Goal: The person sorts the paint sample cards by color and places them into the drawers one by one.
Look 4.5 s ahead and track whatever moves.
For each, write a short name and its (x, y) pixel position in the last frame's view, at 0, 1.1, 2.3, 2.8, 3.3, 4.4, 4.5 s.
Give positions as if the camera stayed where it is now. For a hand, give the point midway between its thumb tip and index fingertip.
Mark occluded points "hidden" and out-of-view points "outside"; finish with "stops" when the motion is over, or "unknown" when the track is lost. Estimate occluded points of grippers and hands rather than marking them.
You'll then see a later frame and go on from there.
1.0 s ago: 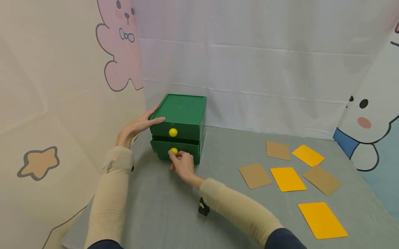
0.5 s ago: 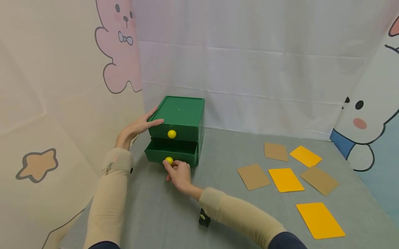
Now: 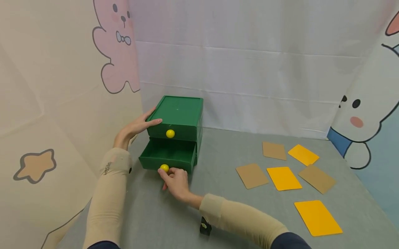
tan sample card: (252, 176) (252, 176) (249, 175) (233, 167) (210, 158) (171, 153) (171, 154)
right hand: (158, 174) (168, 193) (247, 176) (232, 168) (212, 159) (174, 154) (173, 154)

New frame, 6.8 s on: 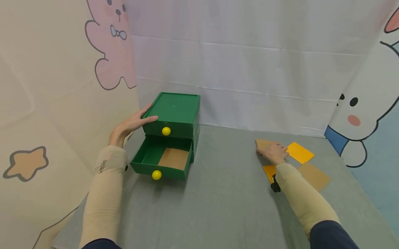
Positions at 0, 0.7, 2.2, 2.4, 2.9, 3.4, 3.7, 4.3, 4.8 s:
tan sample card: (267, 147) (251, 145) (208, 152) (201, 154) (183, 151) (166, 151) (165, 150) (172, 158) (172, 158)
right hand: (267, 148) (250, 147) (211, 155) (205, 156) (187, 154) (171, 153) (169, 152) (237, 145) (303, 161)

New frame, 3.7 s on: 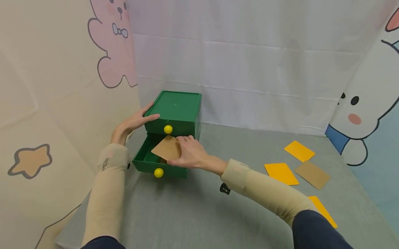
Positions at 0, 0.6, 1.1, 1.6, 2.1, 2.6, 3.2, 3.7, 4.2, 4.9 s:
tan sample card: (167, 149) (173, 157) stops
tan sample card: (313, 175) (313, 175) (313, 175) (310, 172) (307, 169) (293, 158) (274, 152) (255, 149) (235, 148) (207, 148)
right hand: (171, 151) (239, 144) (304, 160) (308, 170) (308, 168) (293, 158) (274, 151) (255, 149) (234, 148) (206, 149)

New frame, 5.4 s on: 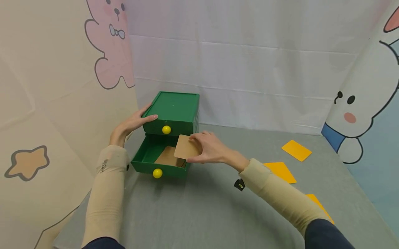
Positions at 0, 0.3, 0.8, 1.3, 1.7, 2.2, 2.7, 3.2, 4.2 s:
tan sample card: (187, 147) (177, 149) (162, 150) (166, 153) stops
right hand: (187, 150) (176, 150) (167, 153) (164, 163) (153, 190) (147, 178) (150, 176) (151, 174) (157, 162)

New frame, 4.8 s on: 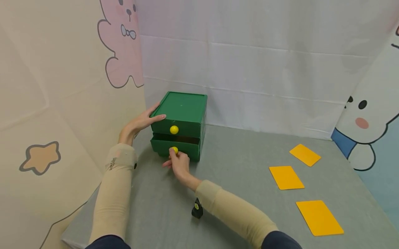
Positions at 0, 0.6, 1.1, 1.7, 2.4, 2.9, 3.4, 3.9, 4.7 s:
green bottom drawer with yellow knob: hidden (177, 154) (177, 154) (177, 153) (176, 157) (174, 160) (173, 164) (171, 167) (171, 168)
right hand: (168, 154) (171, 147) (173, 158) (173, 158) (170, 165) (167, 171) (164, 179) (161, 185) (225, 171)

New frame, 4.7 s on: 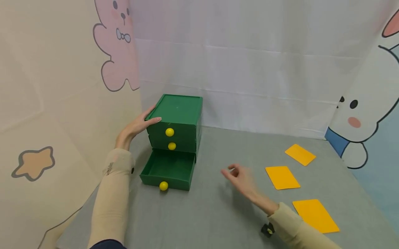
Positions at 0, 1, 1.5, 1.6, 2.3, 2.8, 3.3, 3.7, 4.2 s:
yellow sample card: (283, 178) (280, 176) (257, 167) (252, 165) (212, 163) (188, 165) (176, 164) (178, 170) (178, 170)
right hand: (223, 172) (277, 177) (255, 168) (250, 165) (211, 163) (188, 166) (175, 166) (191, 164) (269, 181)

